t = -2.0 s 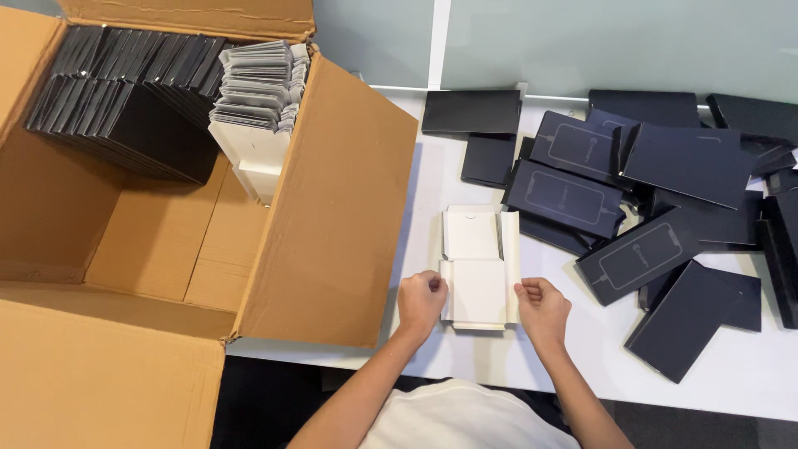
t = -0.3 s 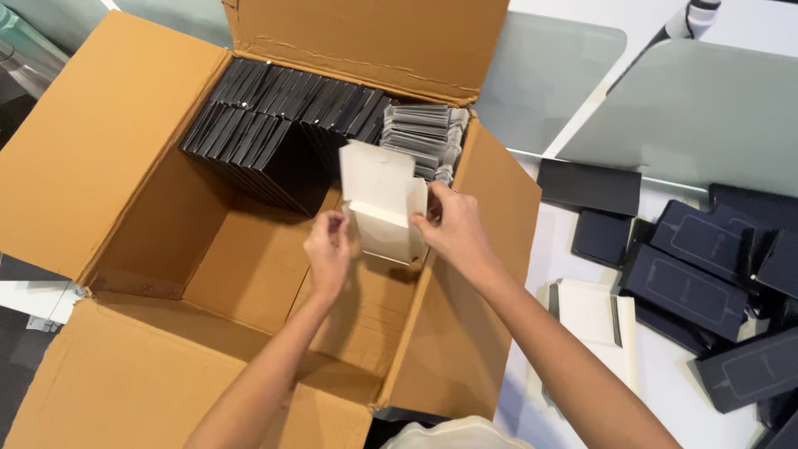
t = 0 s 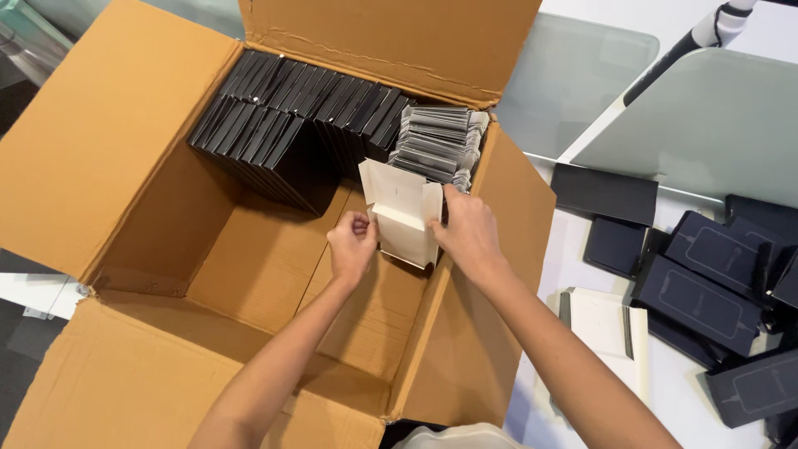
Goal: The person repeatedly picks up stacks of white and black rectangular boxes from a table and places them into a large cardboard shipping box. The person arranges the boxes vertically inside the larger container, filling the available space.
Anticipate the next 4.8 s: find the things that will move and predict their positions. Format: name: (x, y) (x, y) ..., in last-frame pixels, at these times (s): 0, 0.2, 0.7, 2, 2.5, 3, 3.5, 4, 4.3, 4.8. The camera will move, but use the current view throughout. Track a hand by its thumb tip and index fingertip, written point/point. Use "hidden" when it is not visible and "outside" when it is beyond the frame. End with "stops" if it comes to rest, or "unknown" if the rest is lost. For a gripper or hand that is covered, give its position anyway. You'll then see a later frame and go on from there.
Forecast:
white folded cardboard insert: (607, 343) (607, 343) (607, 343) (607, 343) (607, 343) (602, 368) (615, 371) (618, 373) (642, 337) (403, 231)
left hand: (373, 221)/(368, 220) (373, 224)/(367, 226) (381, 221)/(376, 221) (423, 219)/(365, 217) (573, 354)/(569, 347) (568, 379)/(564, 376) (582, 387)/(574, 381) (582, 389)/(571, 380) (591, 370)/(578, 358) (349, 257)/(347, 245)
right hand: (429, 222)/(445, 200) (424, 212)/(440, 188) (434, 213)/(442, 199) (528, 304)/(534, 292) (635, 381)/(646, 371) (643, 400)/(648, 398) (668, 401)/(669, 398) (673, 406)/(673, 397) (700, 388)/(708, 371) (473, 304)/(477, 281)

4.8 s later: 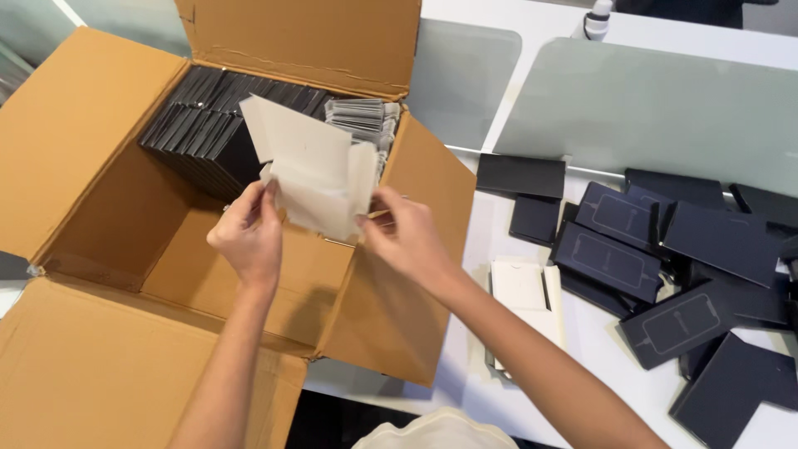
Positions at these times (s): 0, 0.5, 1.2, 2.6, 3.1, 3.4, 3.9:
white folded cardboard insert: (309, 171) (336, 204) (338, 202) stops
white folded cardboard insert: (526, 306) (526, 306) (526, 306) (524, 316) (528, 316) (535, 315) (539, 253)
left hand: (268, 193)/(265, 181) (313, 215)/(311, 213) (320, 211)/(317, 212) (493, 304)/(483, 298) (492, 323)/(491, 318) (500, 322)/(498, 316) (488, 277)/(486, 266)
right hand: (361, 220)/(367, 205) (356, 192)/(359, 174) (367, 182)/(363, 168) (555, 330)/(566, 326) (563, 335)/(569, 335) (572, 332)/(578, 328) (563, 291)/(578, 280)

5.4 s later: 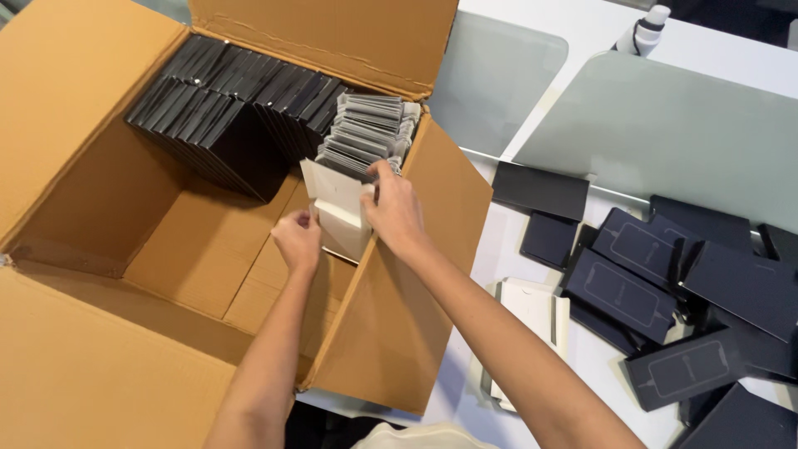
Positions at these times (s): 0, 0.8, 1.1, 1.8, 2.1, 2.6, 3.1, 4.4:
white folded cardboard insert: (532, 322) (532, 322) (532, 322) (532, 322) (535, 349) (539, 351) (546, 353) (331, 187)
left hand: (313, 214)/(310, 215) (348, 203)/(312, 200) (351, 205)/(324, 201) (500, 315)/(492, 294) (503, 344)/(496, 331) (505, 354)/(502, 351) (509, 352)/(505, 348) (277, 195)/(278, 187)
right hand: (367, 195)/(372, 172) (371, 206)/(380, 192) (375, 221)/(383, 211) (571, 353)/(578, 346) (568, 367)/(577, 362) (570, 376)/(575, 374) (584, 374)/(588, 374) (366, 216)/(372, 186)

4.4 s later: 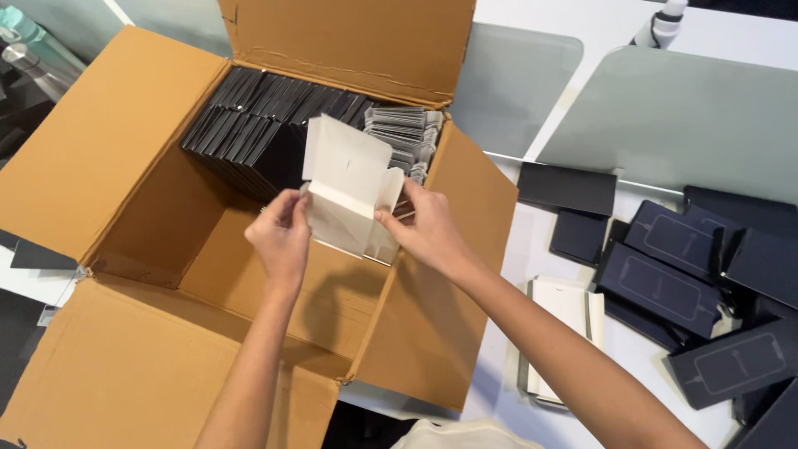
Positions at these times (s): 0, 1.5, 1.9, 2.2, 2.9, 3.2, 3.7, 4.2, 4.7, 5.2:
white folded cardboard insert: (349, 191) (369, 208) (368, 211) (367, 215) (367, 215) (367, 215) (367, 215) (367, 215) hidden hidden
white folded cardboard insert: (564, 327) (564, 327) (564, 327) (564, 327) (555, 341) (558, 342) (574, 328) (551, 257) (357, 176) (356, 210)
left hand: (302, 201)/(303, 194) (367, 212)/(361, 222) (382, 204)/(332, 215) (480, 272)/(470, 245) (522, 347)/(516, 336) (519, 347)/(518, 340) (533, 340)/(528, 333) (493, 283)/(490, 271) (308, 189)/(303, 179) (332, 217)/(327, 216)
right hand: (381, 213)/(386, 188) (389, 205)/(395, 190) (457, 249)/(463, 235) (548, 310)/(553, 301) (587, 365)/(596, 365) (596, 366)/(601, 367) (617, 354)/(621, 355) (577, 300)/(592, 285) (398, 224)/(408, 206) (378, 214)/(384, 197)

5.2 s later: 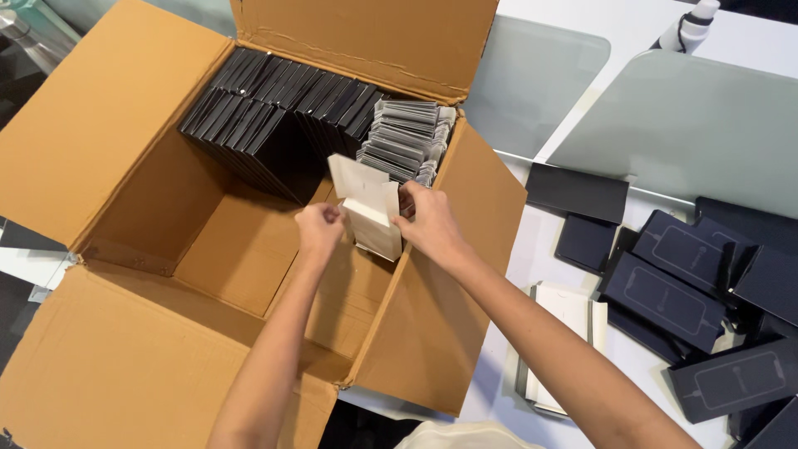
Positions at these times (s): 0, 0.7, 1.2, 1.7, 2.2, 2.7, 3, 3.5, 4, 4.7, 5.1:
white folded cardboard insert: (368, 208) (374, 215) (381, 207) (382, 208) (386, 213) stops
white folded cardboard insert: (567, 332) (567, 332) (567, 332) (567, 332) (567, 332) (565, 345) (566, 347) (567, 347) (584, 345) (608, 342) (591, 363)
left hand: (341, 213)/(336, 212) (356, 208)/(337, 221) (383, 214)/(364, 217) (389, 205)/(369, 214) (538, 316)/(533, 307) (530, 344)/(530, 341) (535, 350)/(528, 342) (532, 348)/(529, 348) (551, 348)/(546, 344) (554, 338)/(551, 329) (538, 328)/(536, 322)
right hand: (393, 216)/(400, 198) (397, 197)/(398, 192) (414, 205)/(417, 193) (525, 301)/(532, 291) (601, 357)/(606, 353) (600, 372)/(608, 370) (601, 372)/(608, 371) (608, 373)/(611, 373) (622, 371)/(629, 361) (647, 362)/(654, 356) (639, 349)/(646, 342)

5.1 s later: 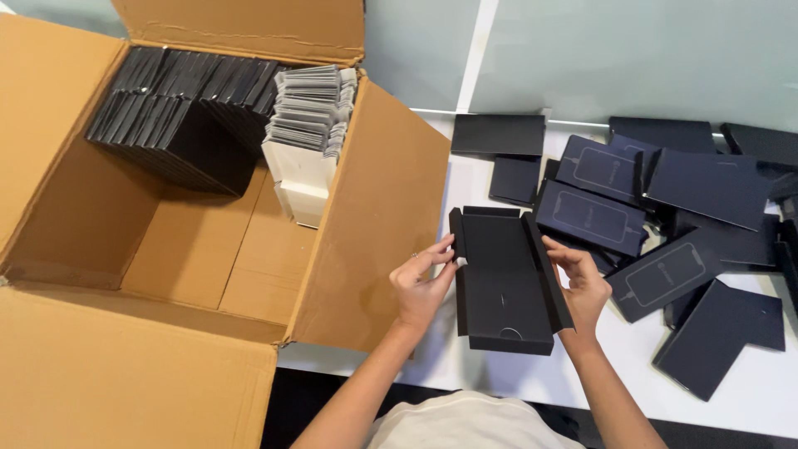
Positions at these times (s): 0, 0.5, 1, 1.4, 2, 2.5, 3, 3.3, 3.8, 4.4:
white folded cardboard insert: (504, 279) (402, 199) (268, 163) (290, 182) stops
left hand: (454, 259)/(449, 254) (314, 190)/(308, 178) (230, 171)/(227, 166) (271, 190)/(267, 194) (296, 195)/(273, 184) (314, 193)/(278, 186) (316, 188)/(267, 183) (305, 167)/(243, 160) (466, 261)/(464, 260) (472, 296)/(468, 292)
right hand: (544, 257)/(549, 250) (426, 208)/(430, 191) (294, 188)/(304, 173) (303, 181)/(308, 161) (313, 179)/(314, 158) (308, 175)/(316, 150) (322, 184)/(326, 169) (389, 211)/(394, 197) (520, 279)/(524, 273) (535, 304)/(543, 298)

